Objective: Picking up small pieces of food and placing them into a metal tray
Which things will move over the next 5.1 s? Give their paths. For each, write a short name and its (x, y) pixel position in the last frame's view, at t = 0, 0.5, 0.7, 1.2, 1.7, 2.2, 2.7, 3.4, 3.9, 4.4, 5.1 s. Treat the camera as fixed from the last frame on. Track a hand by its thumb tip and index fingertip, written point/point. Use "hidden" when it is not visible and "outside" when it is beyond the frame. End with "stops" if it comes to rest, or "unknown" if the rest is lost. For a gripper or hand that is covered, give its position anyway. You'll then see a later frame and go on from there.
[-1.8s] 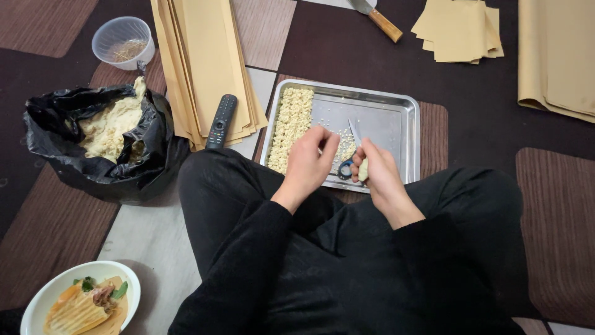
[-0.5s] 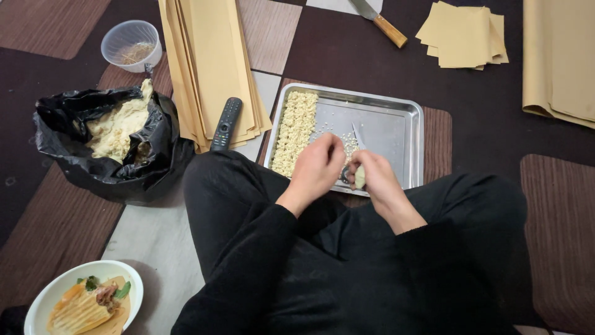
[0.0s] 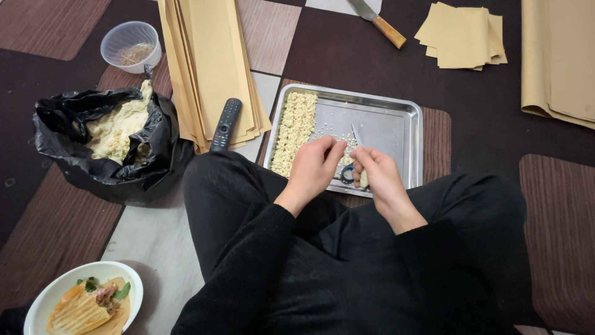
left hand: (343, 146)/(337, 158) (347, 159)/(348, 150) (345, 159)/(347, 155) (339, 145)/(333, 154) (342, 144)/(335, 156) (347, 160)/(350, 152) (337, 145)/(337, 149) (343, 148)/(339, 136) (345, 158)/(347, 155) (338, 144)/(334, 153) (342, 147)/(338, 147)

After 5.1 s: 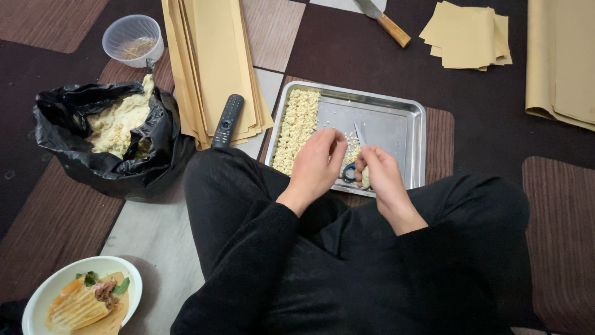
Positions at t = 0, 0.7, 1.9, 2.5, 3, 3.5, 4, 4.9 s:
small pale yellow lump of dough: (365, 178) (362, 180) (366, 177) (363, 180) (366, 178) (366, 178) (366, 181) (361, 163)
left hand: (345, 145)/(341, 146) (349, 159)/(348, 157) (346, 147)/(345, 132) (349, 158)/(349, 157) (347, 146)/(338, 154) (348, 148)/(345, 144) (350, 159)/(352, 155) (352, 154)/(348, 141)
right hand: (363, 148)/(358, 157) (355, 154)/(352, 161) (363, 148)/(360, 155) (354, 155)/(353, 160) (364, 151)/(363, 163) (363, 149)/(357, 160) (357, 153)/(351, 155) (365, 150)/(361, 145)

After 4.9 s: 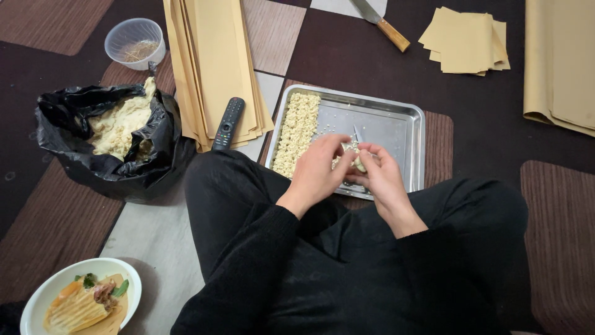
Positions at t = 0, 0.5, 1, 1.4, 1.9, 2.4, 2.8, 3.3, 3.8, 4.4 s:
small pale yellow lump of dough: (360, 165) (364, 161) (370, 159) (360, 175) (357, 178) (359, 176) (355, 176) (368, 170) (367, 170) (357, 175)
left hand: (352, 155)/(348, 143) (354, 166)/(347, 169) (355, 173)/(349, 173) (352, 157)/(350, 156) (346, 155)/(352, 148) (348, 159)/(348, 155) (346, 158)/(345, 156) (337, 144)/(334, 150) (346, 153)/(338, 160) (348, 157)/(350, 152)
right hand: (364, 151)/(360, 146) (358, 154)/(357, 149) (370, 151)/(371, 143) (360, 148)/(351, 151) (353, 152)/(347, 161) (355, 150)/(349, 160) (350, 153)/(346, 160) (369, 148)/(363, 159) (366, 142)/(362, 152) (353, 149)/(349, 158)

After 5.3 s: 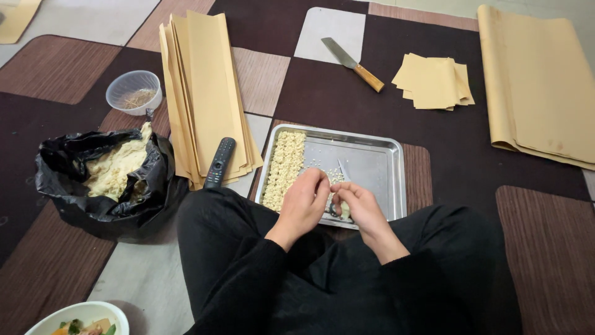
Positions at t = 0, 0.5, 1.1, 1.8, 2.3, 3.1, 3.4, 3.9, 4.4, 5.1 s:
small pale yellow lump of dough: (345, 208) (346, 210) (356, 200) (357, 202) (350, 207) (345, 211) (344, 193) (348, 212) (346, 211) (351, 207)
left hand: (328, 182)/(324, 190) (333, 195)/(331, 194) (332, 186)/(324, 193) (327, 186)/(328, 177) (337, 197)/(337, 186) (334, 197)/(333, 194) (335, 197)/(333, 196) (331, 184)/(321, 196) (333, 192)/(332, 194) (334, 189)/(325, 195)
right hand: (339, 189)/(332, 189) (335, 189)/(334, 196) (346, 182)/(346, 188) (349, 186)/(345, 181) (347, 184)/(338, 185) (341, 192)/(336, 179) (347, 191)/(340, 184) (346, 184)/(338, 193) (338, 187)/(335, 194) (347, 183)/(346, 193)

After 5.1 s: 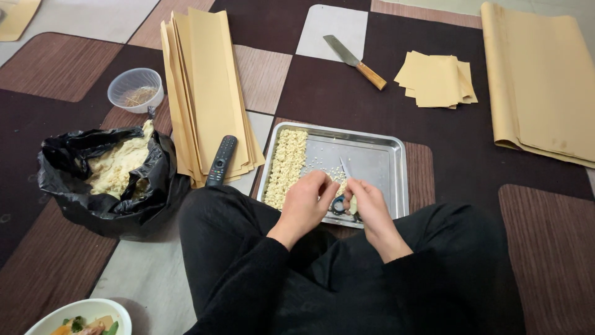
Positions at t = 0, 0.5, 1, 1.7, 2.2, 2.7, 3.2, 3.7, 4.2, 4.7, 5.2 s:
right hand: (349, 180)/(347, 190) (348, 181)/(346, 192) (339, 186)/(339, 193) (344, 184)/(345, 193) (347, 182)/(344, 191) (340, 188)/(339, 193) (348, 183)/(347, 196) (348, 183)/(344, 194) (341, 188)/(340, 192) (341, 189)/(342, 198) (345, 184)/(343, 194)

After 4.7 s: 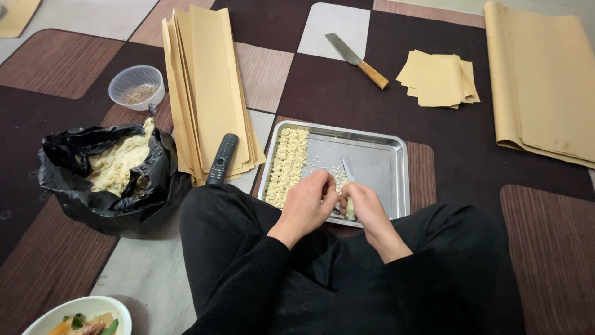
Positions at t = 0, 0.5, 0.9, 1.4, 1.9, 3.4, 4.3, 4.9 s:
left hand: (333, 189)/(331, 190) (335, 185)/(331, 191) (336, 189)/(334, 180) (340, 202)/(343, 199) (337, 192)/(336, 191) (335, 185)/(329, 188) (338, 190)/(337, 190) (329, 177)/(326, 184)
right hand: (342, 188)/(343, 198) (347, 183)/(344, 193) (345, 183)/(347, 181) (351, 177)/(339, 180) (343, 183)/(336, 192) (354, 175)/(345, 193) (343, 184)/(340, 191) (351, 187)/(342, 186)

